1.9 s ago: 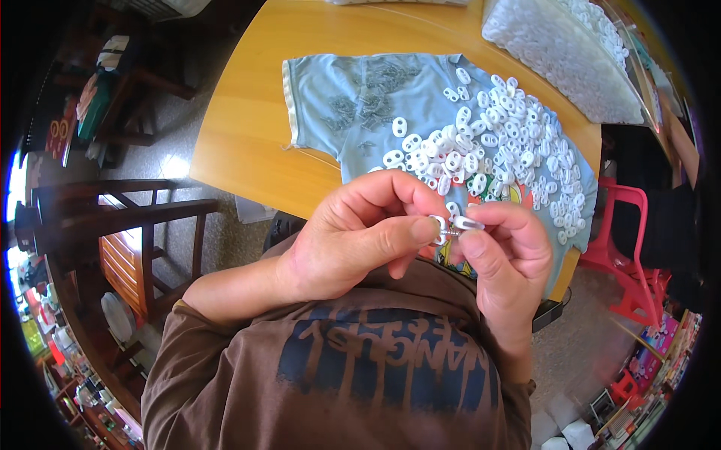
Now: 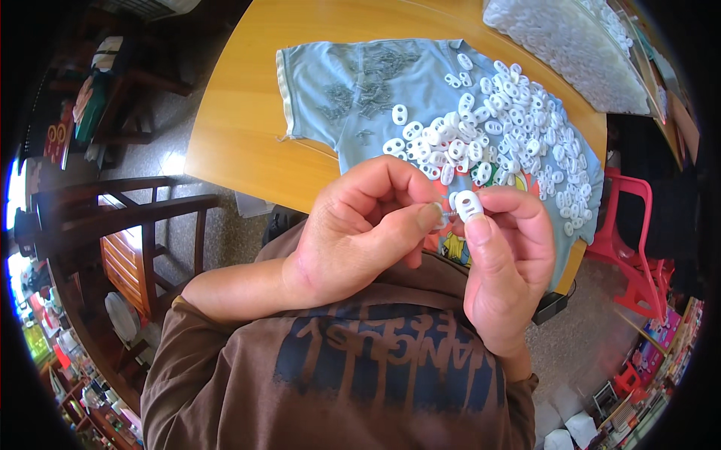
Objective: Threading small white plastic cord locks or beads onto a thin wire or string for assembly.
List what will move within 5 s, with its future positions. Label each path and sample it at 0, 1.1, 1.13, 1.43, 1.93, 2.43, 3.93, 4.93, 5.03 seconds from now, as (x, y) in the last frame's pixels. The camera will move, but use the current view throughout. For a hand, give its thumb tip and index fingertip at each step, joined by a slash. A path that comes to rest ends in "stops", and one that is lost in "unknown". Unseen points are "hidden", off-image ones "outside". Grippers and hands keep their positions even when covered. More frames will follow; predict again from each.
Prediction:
white oval cord lock shell: (469, 206) (462, 210) (459, 212) (460, 212) (462, 216) (461, 225) (453, 230) (187, 163) (177, 179)
white cord lock plunger: (437, 215) (445, 221) (446, 222) (449, 222) (454, 229) (453, 237) hidden hidden hidden
left hand: (432, 212)/(429, 201) (434, 234)/(447, 192) (434, 233)/(447, 190) (437, 237)/(456, 188) (438, 238)/(467, 187) (442, 248)/(466, 202) (440, 247)/(468, 215) (183, 172)/(187, 154) (177, 183)/(179, 171)
right hand: (472, 227)/(485, 195) (465, 232)/(478, 207) (464, 232)/(477, 208) (468, 230)/(476, 205) (463, 245)/(477, 205) (461, 250)/(476, 217) (459, 259)/(468, 226) (456, 237)/(460, 218) (448, 233)/(450, 218)

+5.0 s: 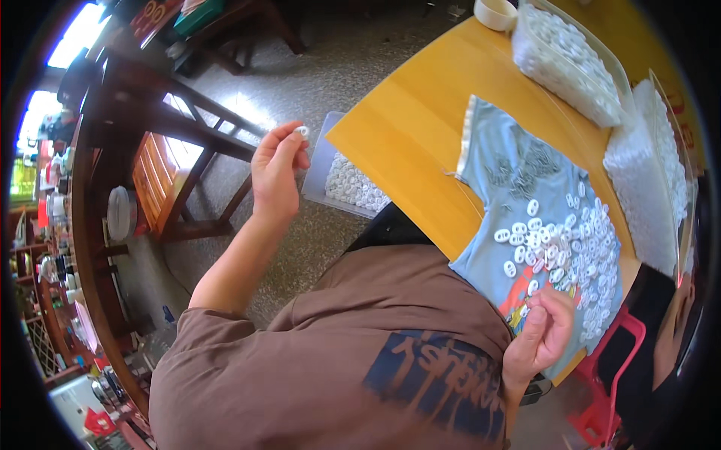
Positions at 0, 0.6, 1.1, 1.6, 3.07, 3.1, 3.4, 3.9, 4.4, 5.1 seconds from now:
left hand: (301, 137)/(307, 126) (308, 105)/(303, 89) (519, 257)/(537, 253) (531, 269)/(544, 264) (520, 258)/(531, 254) (509, 237)/(520, 234) (490, 202)/(494, 196) (495, 200)/(500, 197) (520, 243)/(523, 240) (526, 289)/(540, 290)
right hand: (536, 309)/(541, 299) (546, 302)/(552, 291) (583, 339)/(585, 328) (576, 335)/(578, 324) (553, 305)/(553, 294) (554, 305)/(554, 294) (552, 303)/(550, 291) (553, 311)/(554, 297) (554, 315)/(556, 300) (535, 311)/(545, 299)

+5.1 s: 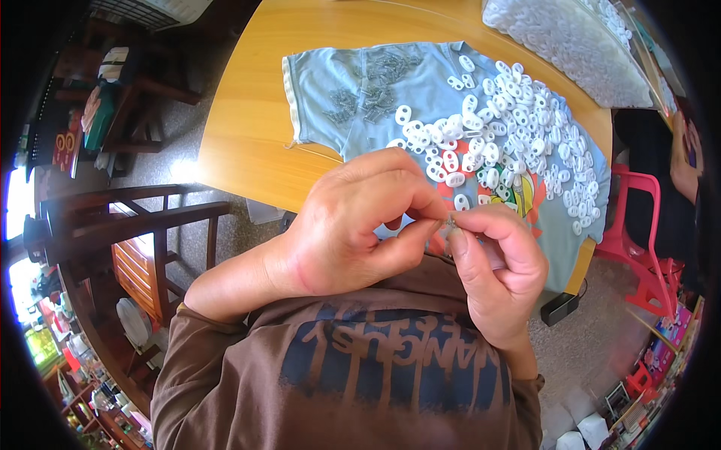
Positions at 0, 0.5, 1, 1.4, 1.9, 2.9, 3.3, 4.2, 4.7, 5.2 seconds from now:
left hand: (418, 220)/(431, 215) (416, 217)/(431, 211) (363, 154)/(362, 152) (355, 151)/(356, 142) (431, 237)/(440, 220) (427, 240)/(431, 234) (425, 227)/(427, 218) (429, 240)/(426, 230) (430, 244)/(423, 230) (429, 248)/(420, 224)
right hand: (455, 238)/(458, 219) (456, 237)/(453, 224) (462, 236)/(459, 225) (462, 231)/(458, 218) (459, 238)/(455, 224) (463, 237)/(458, 212) (471, 230)/(457, 196) (460, 238)/(456, 212) (456, 244)/(453, 216) (457, 240)/(445, 227)

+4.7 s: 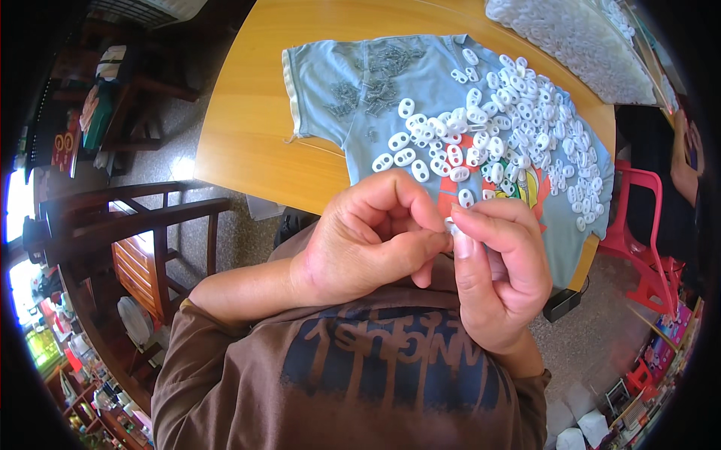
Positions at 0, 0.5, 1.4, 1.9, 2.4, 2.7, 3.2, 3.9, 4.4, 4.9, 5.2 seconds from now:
white cord lock plunger: (452, 226) (446, 233) (445, 228) (448, 209) (446, 224) (446, 229) (444, 222) (422, 213) (381, 186) stops
small metal spring: hidden hidden hidden (455, 221) (454, 225) (453, 227) (452, 230) (435, 222) (395, 194) (384, 195) (388, 195)
left hand: (437, 240)/(430, 225) (435, 244)/(426, 220) (435, 222)/(434, 217) (432, 215)/(429, 203) (433, 236)/(444, 210) (429, 239)/(443, 218) (436, 236)/(441, 213) (411, 221)/(416, 199) (371, 197)/(383, 172) (364, 196)/(372, 174) (368, 194)/(375, 175)
right hand: (463, 240)/(462, 211) (465, 236)/(452, 223) (456, 231)/(466, 197) (454, 236)/(464, 219) (455, 237)/(464, 228) (455, 237)/(463, 231) (456, 236)/(458, 225) (451, 229)/(455, 217) (473, 163)/(464, 141) (460, 162)/(452, 143) (458, 165)/(451, 150)

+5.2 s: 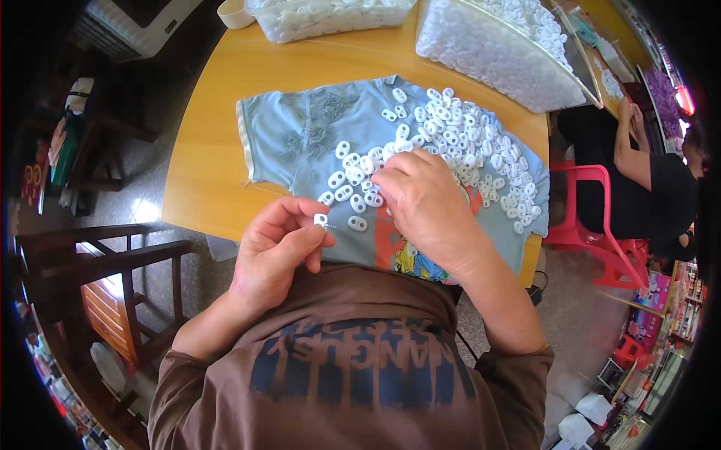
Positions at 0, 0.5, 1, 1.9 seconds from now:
white cord lock plunger: (320, 222) (336, 213) (366, 235) (369, 244)
small metal spring: (331, 227) (347, 220) (377, 243) hidden
white oval cord lock shell: hidden (386, 192) (393, 242) (383, 250)
left hand: (314, 227)/(319, 211) (330, 224)/(338, 203) (356, 244)/(366, 226) (358, 252)/(366, 237)
right hand: (392, 194)/(384, 182) (392, 200)/(392, 188) (401, 250)/(400, 228) (386, 259)/(390, 236)

